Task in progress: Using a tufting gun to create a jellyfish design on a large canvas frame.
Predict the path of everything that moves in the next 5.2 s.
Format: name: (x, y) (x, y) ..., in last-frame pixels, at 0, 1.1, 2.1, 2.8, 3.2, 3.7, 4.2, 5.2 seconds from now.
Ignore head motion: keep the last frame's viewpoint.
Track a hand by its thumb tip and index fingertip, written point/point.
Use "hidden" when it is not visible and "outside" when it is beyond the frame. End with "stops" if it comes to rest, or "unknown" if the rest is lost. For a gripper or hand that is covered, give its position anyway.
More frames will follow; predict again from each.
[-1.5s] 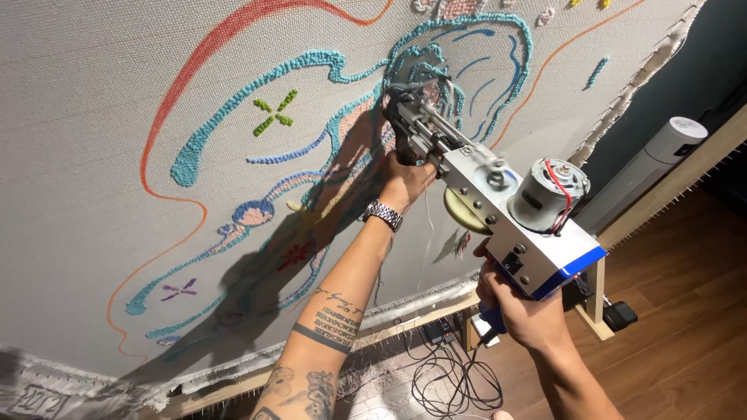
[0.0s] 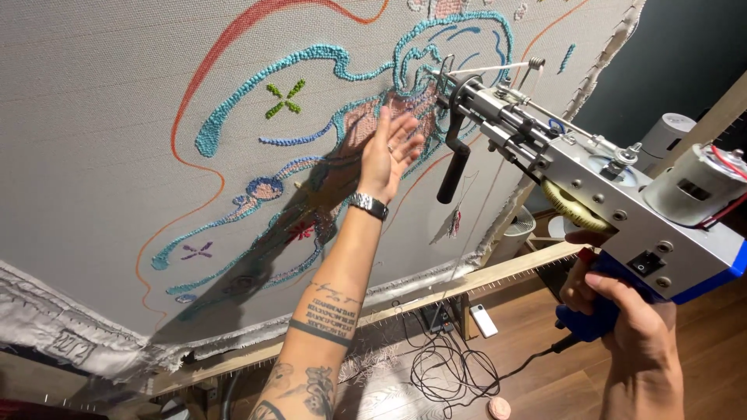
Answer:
silver and blue tufting gun: (607, 204) (562, 203) (550, 195) (531, 192) (526, 204) (516, 207) (501, 192) (477, 179)
left hand: (383, 113)/(410, 116) (406, 166)/(411, 159) (459, 195)/(453, 198) (462, 189)/(448, 197) (463, 188)/(457, 191) (457, 188)/(452, 189) (445, 176)/(439, 173) (392, 146)/(374, 158)
right hand: (594, 279)/(583, 256) (562, 274)/(554, 258) (550, 263)/(542, 244) (529, 260)/(517, 229) (525, 273)/(520, 248) (514, 275)/(509, 247) (491, 253)/(494, 253) (465, 237)/(465, 256)

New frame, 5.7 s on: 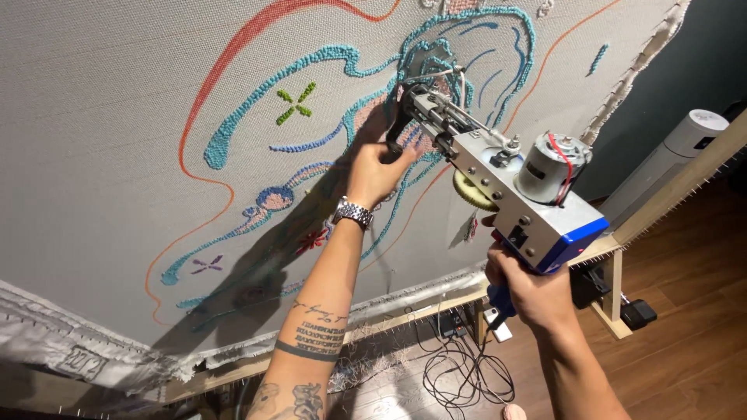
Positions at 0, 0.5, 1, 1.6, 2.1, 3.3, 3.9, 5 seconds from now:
silver and blue tufting gun: (504, 187) (562, 210) (589, 214) (611, 237) (601, 238) (572, 220) (560, 241) (572, 256)
left hand: (418, 151)/(404, 158) (471, 192)/(476, 189) (483, 193)/(480, 196) (406, 110)/(398, 107) (402, 124)/(402, 125) (474, 208)/(466, 216) (454, 221)/(457, 239) (459, 229)/(463, 220)
right hand: (491, 251)/(493, 261) (559, 287)/(551, 257) (585, 298)/(578, 270) (605, 316)/(605, 294) (595, 320)/(587, 291) (574, 302)/(559, 270) (572, 316)/(549, 290) (584, 330)/(569, 303)

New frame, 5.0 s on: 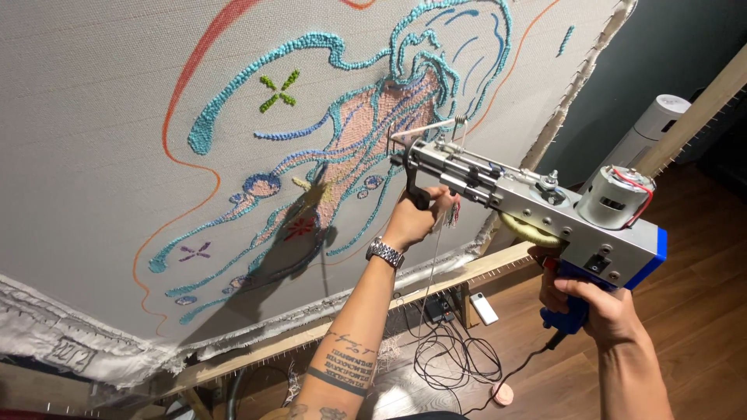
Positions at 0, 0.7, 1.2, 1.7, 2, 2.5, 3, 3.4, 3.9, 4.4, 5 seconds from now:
silver and blue tufting gun: (551, 219) (545, 185) (538, 172) (482, 161) (493, 160) (493, 158) (528, 160) (569, 173) (584, 177) (551, 170) (526, 157)
left hand: (445, 202)/(449, 193) (458, 161)/(453, 157) (456, 151)/(449, 147) (428, 138)/(423, 132) (433, 140)/(425, 134) (434, 136)/(426, 129) (446, 148)/(449, 140) (468, 154)/(476, 161) (480, 161)/(476, 169) (464, 170)/(453, 176) (459, 157)/(451, 158)
right hand: (563, 286)/(549, 263) (542, 257)/(531, 220) (534, 240)/(532, 227) (485, 224)/(487, 215) (481, 216)/(484, 219) (484, 218)/(491, 232) (519, 224)/(524, 222) (569, 251)/(564, 233) (583, 258)/(574, 232) (550, 248)/(540, 221) (525, 228)/(520, 208)

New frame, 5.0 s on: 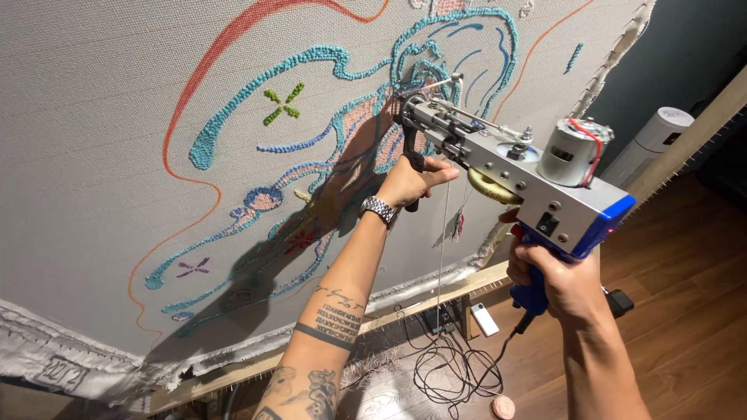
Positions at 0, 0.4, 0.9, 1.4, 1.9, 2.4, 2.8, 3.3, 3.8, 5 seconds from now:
silver and blue tufting gun: (521, 177) (491, 178) (492, 176) (542, 176) (586, 203) (558, 206) (552, 204) (554, 210) (553, 206) (556, 201)
left hand: (455, 175)/(448, 175) (441, 161)/(438, 156) (442, 153)/(436, 148) (457, 165)/(460, 166) (480, 177)/(481, 183) (467, 194)/(460, 198) (457, 190)/(458, 192) (463, 183)/(461, 189) (470, 188)/(463, 192) (472, 188)/(467, 188)
right hand: (519, 250)/(514, 230) (489, 239)/(491, 250) (494, 235)/(495, 249) (541, 254)/(535, 234) (580, 283)/(567, 258) (561, 284)/(551, 257) (565, 281)/(558, 269) (563, 286)/(554, 267) (557, 282)/(542, 256) (558, 277)/(540, 251)

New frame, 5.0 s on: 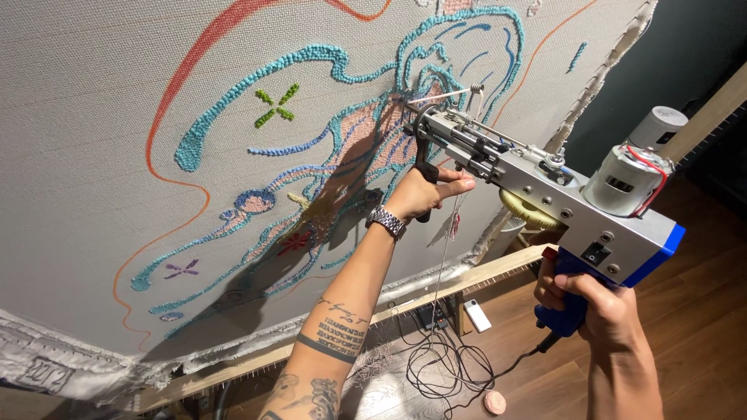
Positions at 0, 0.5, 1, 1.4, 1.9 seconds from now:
silver and blue tufting gun: (560, 202) (544, 191) (492, 185) (491, 185) (512, 178)
left hand: (472, 187)/(466, 187) (463, 173)/(460, 174) (431, 155)/(425, 164) (428, 148)/(430, 162) (445, 152)/(446, 150)
right hand: (562, 281)/(543, 254) (547, 271)/(534, 243) (484, 249)/(484, 236) (487, 249)/(482, 226) (505, 248)/(498, 218)

